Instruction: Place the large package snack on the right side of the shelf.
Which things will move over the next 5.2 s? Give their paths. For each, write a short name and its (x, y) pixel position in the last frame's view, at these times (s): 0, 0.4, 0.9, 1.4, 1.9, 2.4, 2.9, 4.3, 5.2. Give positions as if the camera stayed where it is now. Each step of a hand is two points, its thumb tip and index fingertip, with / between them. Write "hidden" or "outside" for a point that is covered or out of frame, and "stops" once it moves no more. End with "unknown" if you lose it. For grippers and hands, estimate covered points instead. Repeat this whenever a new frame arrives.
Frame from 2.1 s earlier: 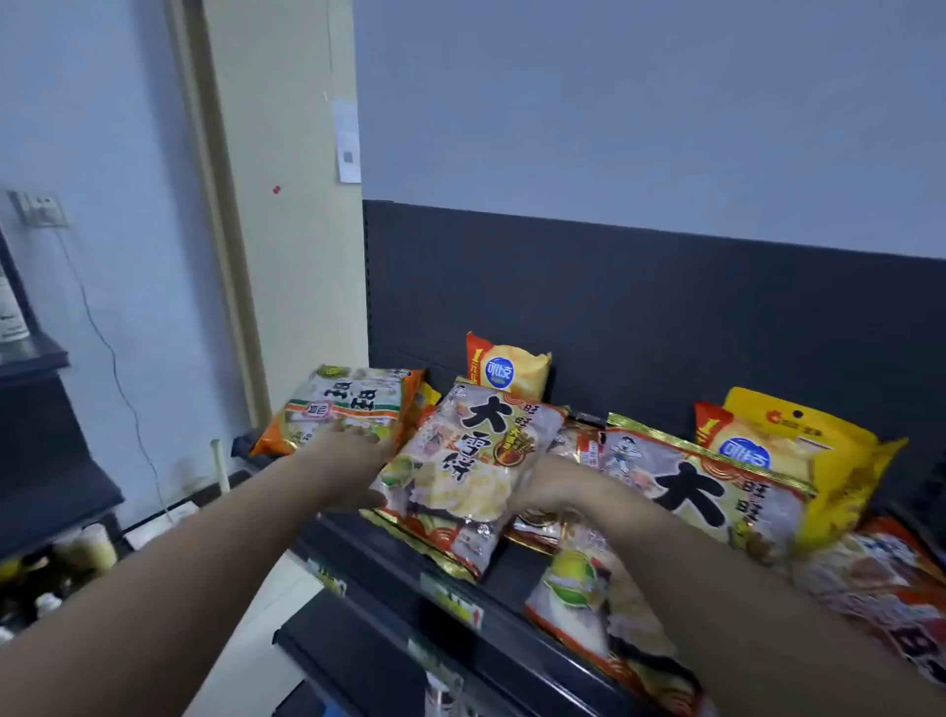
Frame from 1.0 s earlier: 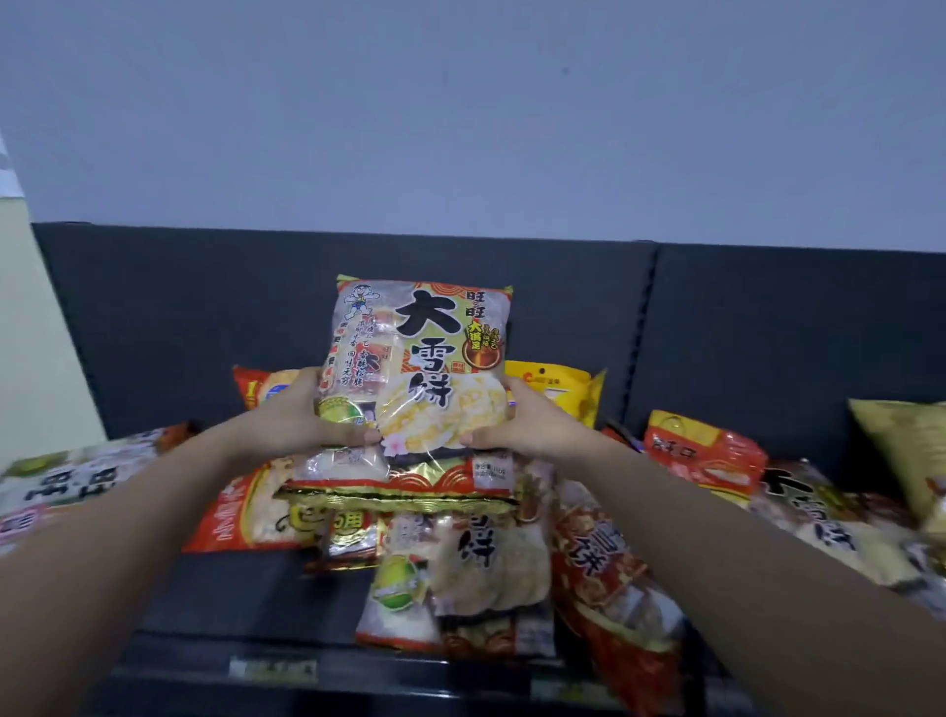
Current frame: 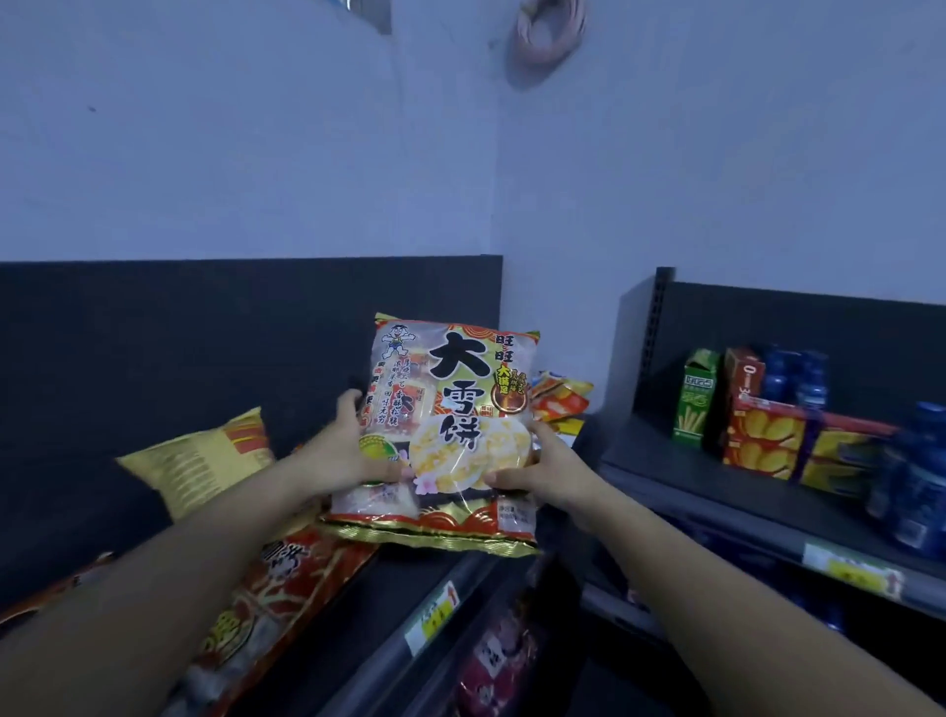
large snow rice cracker bag: (448, 432) (492, 358) (503, 366) (496, 372) stops
orange and yellow snack bag with white label: (559, 402) (559, 402) (559, 402) (559, 402) (559, 402) (559, 402) (571, 379) (405, 293) hidden
left hand: (416, 469)/(363, 390) (469, 375)/(446, 327) (492, 363)/(476, 355) (479, 357)/(470, 354) (485, 365)/(473, 363) (571, 398)/(560, 377) (561, 413)/(552, 385) (416, 318)/(393, 306) unknown
right hand: (485, 481)/(504, 430) (517, 388)/(536, 364) (517, 368)/(532, 363) (489, 368)/(513, 373) (524, 363)/(533, 367) (584, 381)/(585, 380) (564, 393)/(564, 391) (421, 315)/(398, 319) unknown

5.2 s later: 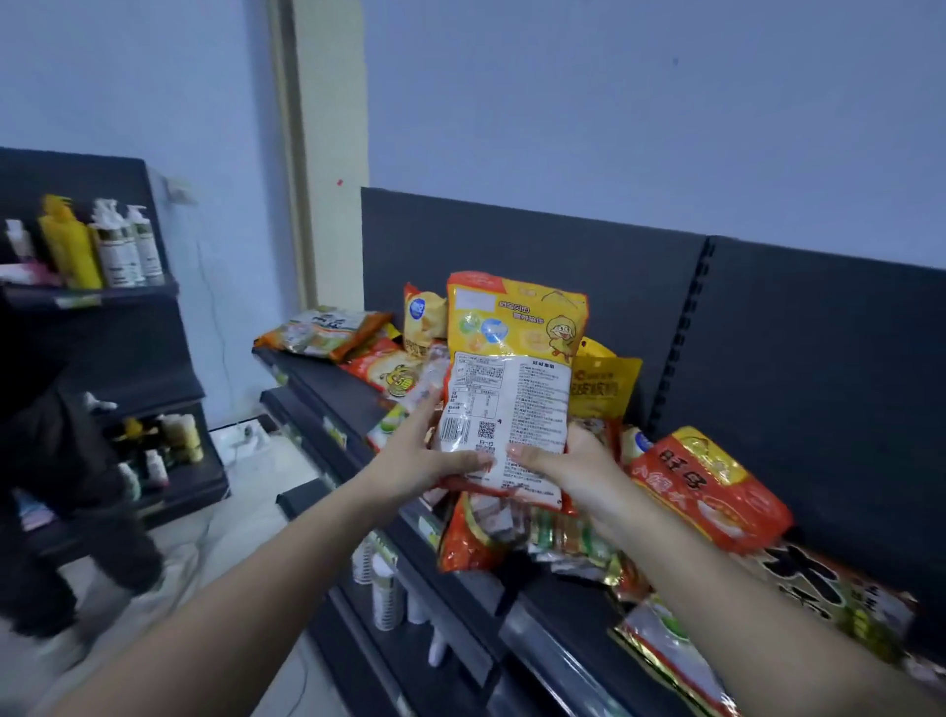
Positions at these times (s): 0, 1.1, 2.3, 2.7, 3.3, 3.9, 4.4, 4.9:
orange and yellow snack bag with white label: (510, 387) (373, 359) hidden hidden hidden hidden hidden hidden
left hand: (491, 461)/(476, 385) (334, 370)/(345, 341) (621, 457)/(677, 420) outside unknown
right hand: (505, 449)/(512, 427) (341, 373)/(367, 374) (672, 520)/(740, 488) unknown

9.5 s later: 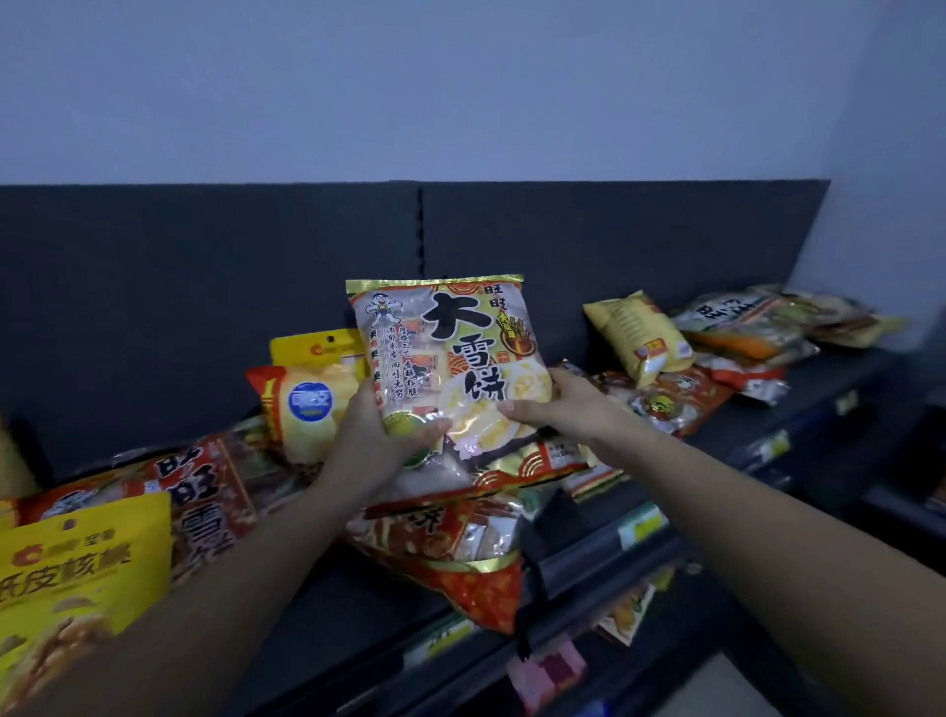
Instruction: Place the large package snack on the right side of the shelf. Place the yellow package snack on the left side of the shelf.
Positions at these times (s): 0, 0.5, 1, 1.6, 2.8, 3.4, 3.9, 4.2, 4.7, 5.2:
large snow rice cracker bag: (820, 308) (820, 308) (820, 308) (820, 308) (820, 308) (820, 308) (775, 295) (756, 300) (824, 346) (824, 346)
large snow rice cracker bag: (455, 387) (789, 351) (854, 297) (853, 275) (825, 283) (817, 283) (806, 262) (806, 259) (809, 284) (847, 288)
yellow Copico potato chip bag: (865, 330) (865, 330) (865, 330) (865, 330) (865, 330) (861, 333) (837, 334) (865, 308) (905, 260) (808, 254)
left hand: (447, 422)/(411, 381) (782, 356)/(715, 329) (840, 299)/(809, 287) (826, 270)/(804, 261) (813, 270)/(783, 269) (861, 328)/(871, 291) (841, 284)/(841, 267) (828, 280)/(847, 253) (876, 331)/(871, 297) (858, 228)/(842, 245)
right hand: (495, 408)/(509, 389) (834, 360)/(846, 358) (883, 302)/(892, 309) (870, 269)/(887, 278) (839, 273)/(856, 273) (879, 328)/(884, 324) (866, 320)/(872, 324) (910, 282)/(917, 276) outside (888, 248)/(883, 232)

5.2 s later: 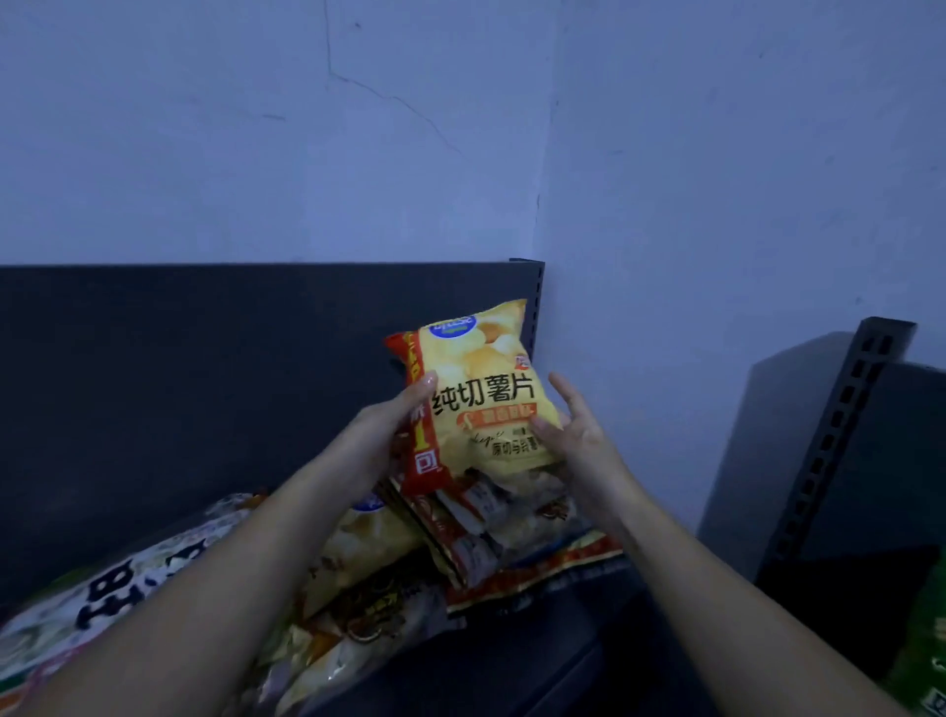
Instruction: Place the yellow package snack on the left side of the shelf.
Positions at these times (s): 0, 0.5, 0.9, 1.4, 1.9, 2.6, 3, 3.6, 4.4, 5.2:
yellow Copico potato chip bag: (473, 396) (360, 447) (331, 422) (258, 341) (108, 486) (80, 492) (60, 460) hidden hidden hidden
yellow Copico potato chip bag: (362, 540) (362, 540) (362, 540) (362, 540) (326, 534) (342, 485) (323, 405) outside hidden hidden
left hand: (445, 382)/(453, 407) (369, 448)/(328, 439) (341, 437)/(296, 415) (266, 360)/(228, 331) (113, 486)/(89, 474) (65, 504)/(56, 484) (62, 469)/(26, 454) unknown
right hand: (527, 420)/(545, 375) (386, 453)/(392, 426) (363, 443)/(377, 401) (302, 376)/(336, 332) (320, 490)/(323, 532) (289, 515)/(338, 504) (318, 405)/(353, 377) outside unknown

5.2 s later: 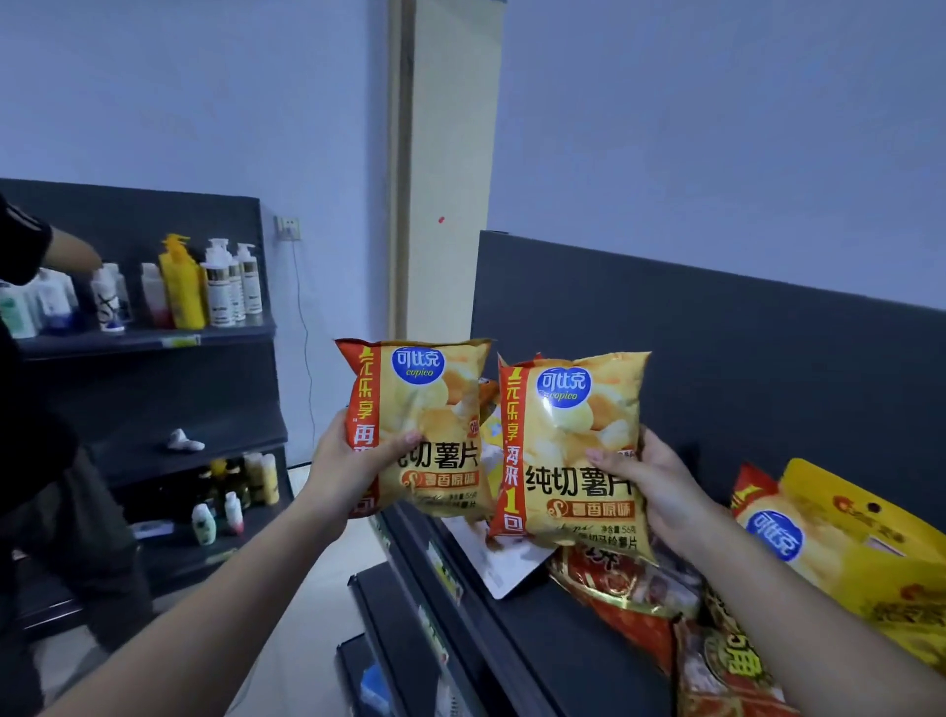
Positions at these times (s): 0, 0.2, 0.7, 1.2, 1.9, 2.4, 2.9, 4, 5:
yellow Copico potato chip bag: (417, 429) (407, 388) (464, 379) (503, 386) (494, 381) (487, 388) (487, 388) (487, 388) hidden
yellow Copico potato chip bag: (572, 451) (557, 420) (611, 437) (584, 409) (579, 430) (535, 407) (522, 398) (522, 398) hidden
white and orange senbei cracker bag: hidden hidden (412, 395) (412, 395) (412, 395) (412, 395) (419, 398) (443, 324) hidden
left hand: (422, 439)/(393, 416) (416, 399)/(398, 384) (469, 393)/(464, 379) (508, 391)/(500, 377) (493, 379)/(491, 360) (458, 373)/(454, 354) (380, 402)/(369, 409) (403, 332)/(395, 323) unknown
right hand: (584, 456)/(590, 424) (569, 425)/(583, 404) (620, 441)/(645, 436) (597, 405)/(641, 402) (606, 418)/(657, 418) (549, 395)/(580, 388) (424, 420)/(426, 421) (446, 348)/(458, 345) unknown

